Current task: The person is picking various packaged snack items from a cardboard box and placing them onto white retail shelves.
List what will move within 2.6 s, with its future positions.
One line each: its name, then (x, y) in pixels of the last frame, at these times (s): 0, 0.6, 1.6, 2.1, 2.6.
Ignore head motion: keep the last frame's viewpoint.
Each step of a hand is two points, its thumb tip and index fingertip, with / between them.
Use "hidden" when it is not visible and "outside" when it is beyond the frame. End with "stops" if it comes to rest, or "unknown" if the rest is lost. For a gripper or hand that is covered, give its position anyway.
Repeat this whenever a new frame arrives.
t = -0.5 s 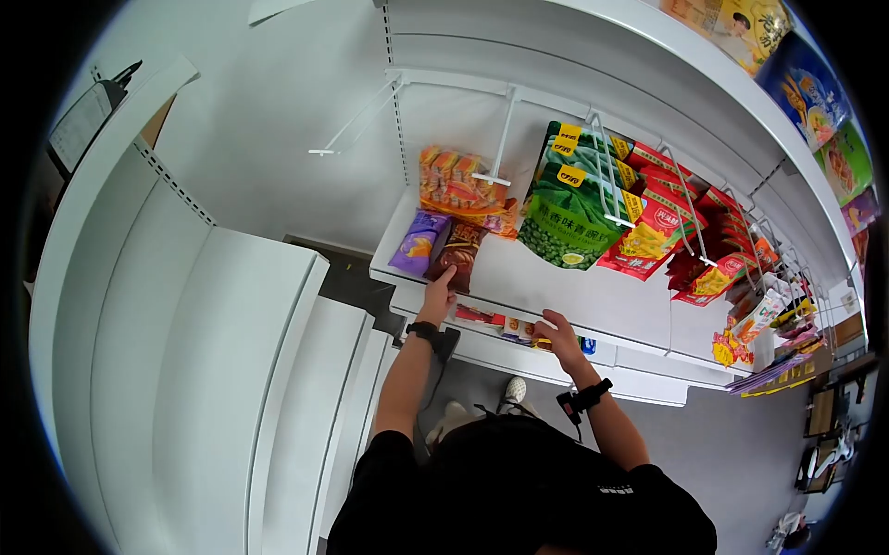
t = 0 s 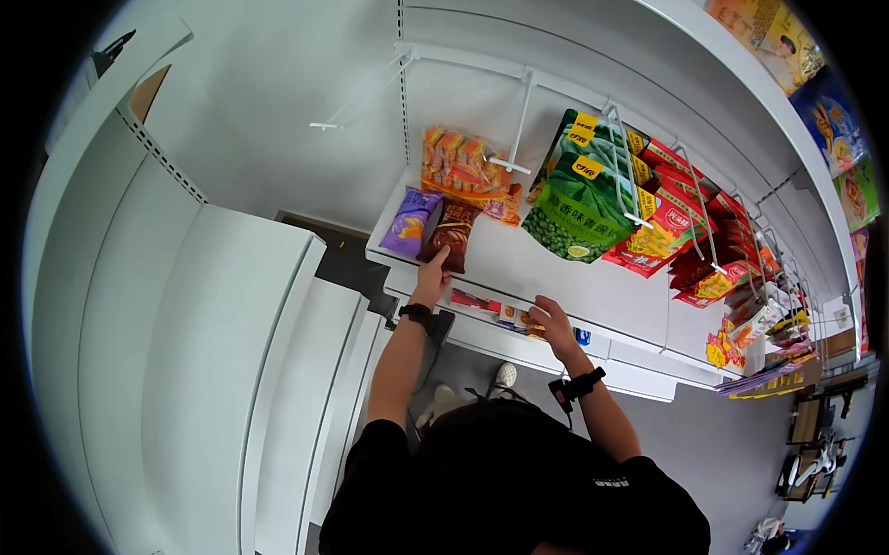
left hand: (448, 247)/(445, 254) (452, 264)/(448, 277) (489, 362)/(493, 367) (493, 446)/(500, 445) (465, 532)/(473, 524)
right hand: (533, 311)/(535, 300) (541, 317)/(536, 311) (579, 321)/(569, 321) (563, 348)/(553, 350) (495, 423)/(489, 424)

